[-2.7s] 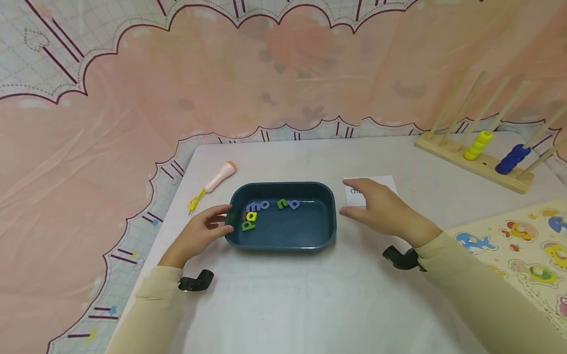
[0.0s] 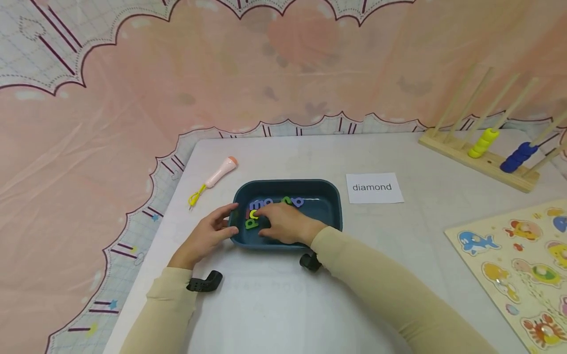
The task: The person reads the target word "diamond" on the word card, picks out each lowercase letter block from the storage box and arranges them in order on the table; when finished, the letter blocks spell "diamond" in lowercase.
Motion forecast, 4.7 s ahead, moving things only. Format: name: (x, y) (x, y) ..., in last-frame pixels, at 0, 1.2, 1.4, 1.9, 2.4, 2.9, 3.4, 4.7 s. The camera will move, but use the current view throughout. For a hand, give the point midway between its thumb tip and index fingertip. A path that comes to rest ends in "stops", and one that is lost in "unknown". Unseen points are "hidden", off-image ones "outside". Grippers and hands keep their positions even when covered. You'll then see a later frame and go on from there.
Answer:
green letter d block: (252, 224) (254, 224) (258, 223) (261, 224) (267, 220) (267, 222) (264, 230) (267, 220)

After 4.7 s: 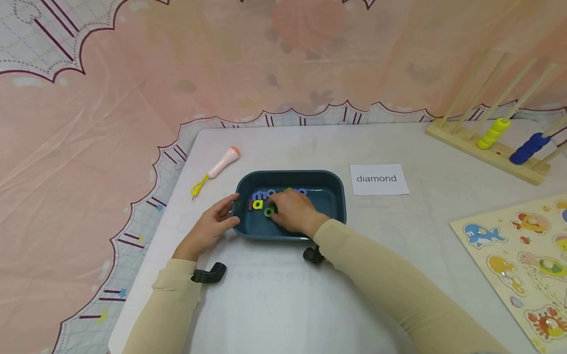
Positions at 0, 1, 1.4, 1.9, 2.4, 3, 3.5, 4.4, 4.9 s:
green letter d block: (269, 211) (313, 188) (341, 185) (364, 190) (365, 197) (360, 202) (359, 198) stops
right hand: (263, 210) (309, 189) (338, 185) (360, 189) (361, 195) (355, 199) stops

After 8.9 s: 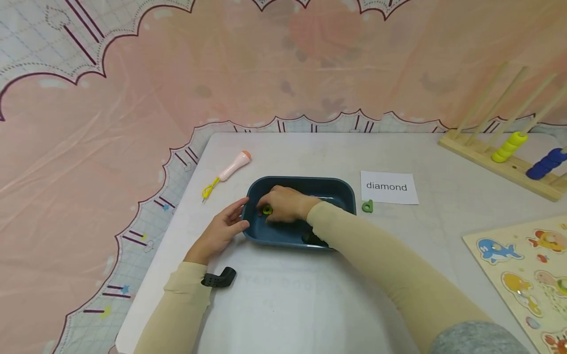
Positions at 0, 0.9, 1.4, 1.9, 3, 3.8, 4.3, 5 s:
red letter i block: (260, 210) (290, 217) (294, 218) (292, 215) (326, 183) (374, 187) (379, 193) (378, 200)
right hand: (255, 214) (283, 219) (285, 218) (283, 217) (318, 184) (366, 188) (372, 194) (371, 199)

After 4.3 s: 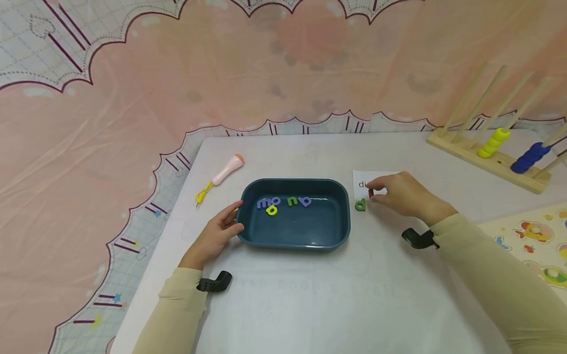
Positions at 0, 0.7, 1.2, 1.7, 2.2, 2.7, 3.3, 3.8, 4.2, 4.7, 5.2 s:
red letter i block: (370, 193) (369, 199) (369, 203) stops
right hand: (363, 193) (362, 199) (361, 203) (361, 204) (360, 204) (360, 203) (364, 192) (366, 184) (356, 184) (338, 185) (317, 187)

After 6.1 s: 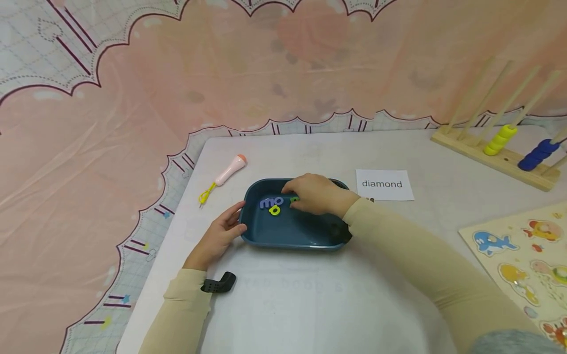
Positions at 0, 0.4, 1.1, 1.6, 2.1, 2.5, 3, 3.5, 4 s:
yellow letter a block: (275, 210) (275, 210) (275, 211) (276, 214) (276, 219) (277, 218) (275, 213) (278, 206) (323, 197)
right hand: (281, 200) (274, 205) (267, 212) (269, 212) (268, 217) (268, 217) (268, 212) (273, 207) (319, 198)

